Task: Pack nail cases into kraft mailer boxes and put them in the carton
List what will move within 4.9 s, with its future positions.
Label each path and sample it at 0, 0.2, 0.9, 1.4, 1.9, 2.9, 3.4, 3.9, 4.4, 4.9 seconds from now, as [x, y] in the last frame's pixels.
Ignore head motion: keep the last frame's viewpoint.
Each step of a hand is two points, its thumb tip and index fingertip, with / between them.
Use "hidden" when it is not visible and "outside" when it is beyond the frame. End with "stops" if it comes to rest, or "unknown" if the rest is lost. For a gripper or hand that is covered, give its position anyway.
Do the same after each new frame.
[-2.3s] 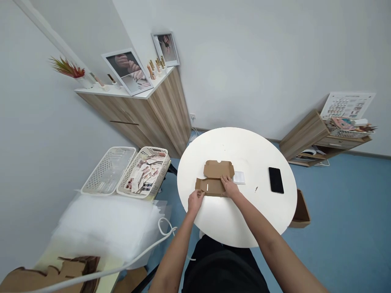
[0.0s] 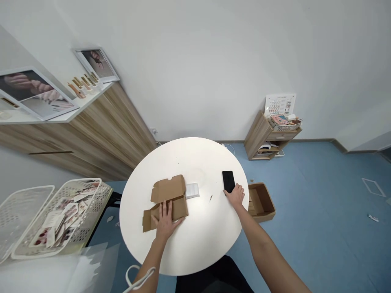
right hand: [226, 189]/[236, 183] [224, 185]/[234, 180] [228, 196]/[231, 187] [230, 188]/[231, 178] [234, 194]/[235, 184] [171, 229]/[172, 201] stops

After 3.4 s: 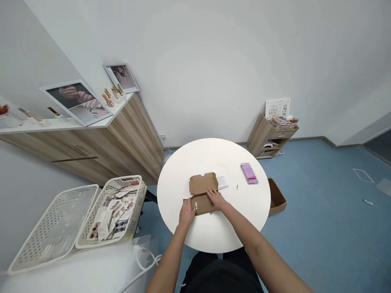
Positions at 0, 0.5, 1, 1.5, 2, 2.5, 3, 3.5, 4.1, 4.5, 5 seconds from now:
kraft mailer box: [203, 194] [203, 194] [203, 194] [204, 195] [205, 194] [204, 192] [203, 189] [203, 190] [213, 187] [216, 185] [216, 188]
nail case in white wrap: [222, 182] [222, 182] [222, 182] [222, 182] [222, 182] [222, 182] [221, 182] [219, 182] [217, 197] stops
left hand: [193, 206]/[191, 196] [196, 202]/[198, 201] [187, 206]/[184, 199] [191, 208]/[192, 209] [198, 206]/[196, 204] [201, 203]/[196, 194] [208, 206]/[198, 191] [209, 206]/[198, 192] [219, 205]/[210, 189] [215, 199]/[207, 186] [203, 183]/[197, 181]
right hand: [211, 215]/[205, 191] [210, 216]/[205, 191] [210, 215]/[205, 191] [211, 215]/[206, 192] [211, 216]/[206, 192] [212, 213]/[204, 191] [221, 181]/[223, 176] [220, 183]/[221, 180] [221, 197]/[220, 192] [225, 186]/[225, 185] [223, 173]/[222, 174]

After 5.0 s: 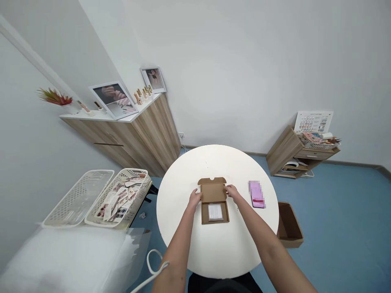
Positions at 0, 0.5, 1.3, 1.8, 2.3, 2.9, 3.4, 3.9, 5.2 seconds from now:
kraft mailer box: [214, 201] [217, 207] [217, 218] [216, 217] [215, 211] [214, 206] [213, 205] [213, 205] [267, 254]
left hand: [201, 193]/[197, 188] [205, 199]/[205, 195] [201, 235]/[206, 220] [206, 233]/[204, 219] [201, 210]/[202, 214] [202, 202]/[199, 206] [200, 203]/[202, 197] [199, 211]/[203, 200] [256, 257]/[259, 247]
right hand: [224, 188]/[224, 188] [228, 197]/[226, 196] [235, 232]/[228, 216] [232, 229]/[228, 215] [228, 205]/[224, 204] [226, 201]/[223, 200] [225, 200]/[222, 199] [228, 207]/[223, 198] [281, 267]/[278, 251]

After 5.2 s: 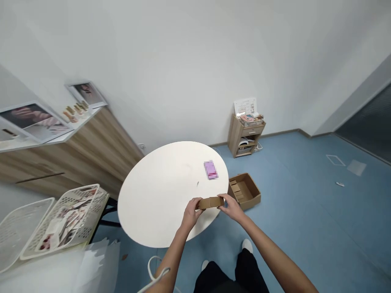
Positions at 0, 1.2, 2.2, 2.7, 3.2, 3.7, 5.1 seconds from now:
kraft mailer box: [210, 203] [255, 187] [250, 193] hidden hidden hidden hidden
left hand: [203, 209]/[204, 201] [248, 198]/[246, 195] [246, 196]/[246, 196] [247, 190]/[247, 186] [202, 240]/[195, 232] outside [9, 287]/outside
right hand: [220, 207]/[217, 197] [260, 188]/[256, 185] [254, 192]/[251, 192] [256, 190]/[254, 192] [226, 206]/[220, 207] [152, 231]/[147, 230] [28, 250]/[22, 248]

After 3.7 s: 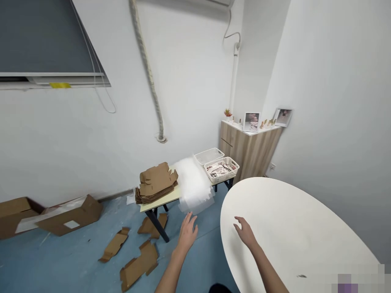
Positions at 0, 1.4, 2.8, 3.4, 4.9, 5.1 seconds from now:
clear plastic hinged case: hidden hidden [226, 163] [271, 201] [265, 214] [265, 216]
left hand: [195, 225]/[197, 217] [198, 165]/[200, 159] [228, 170]/[230, 162] [271, 200]/[276, 203] [257, 205]/[258, 202] [252, 200]/[255, 196]
right hand: [236, 224]/[233, 218] [206, 160]/[206, 157] [230, 163]/[231, 166] [270, 205]/[274, 201] [276, 226]/[276, 226] [276, 224]/[277, 223]

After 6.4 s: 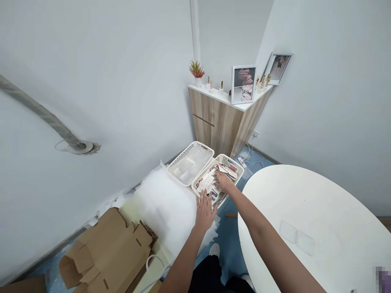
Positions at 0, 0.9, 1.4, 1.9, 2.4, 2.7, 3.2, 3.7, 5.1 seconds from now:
clear plastic hinged case: [297, 238] [297, 238] [297, 238] [299, 233] [308, 238] [309, 243] [310, 246] [307, 244] [313, 262]
card of press-on nails: hidden [263, 194] [291, 227] [289, 226] [301, 239] [306, 243] [308, 245] [306, 244] [312, 261]
right hand: [215, 184]/[213, 172] [261, 199]/[266, 187] [290, 236]/[293, 221] [304, 237]/[307, 230] [315, 237]/[308, 230] [304, 245]/[297, 234] [294, 265]/[292, 243] [295, 249]/[294, 235] [192, 251]/[187, 239]

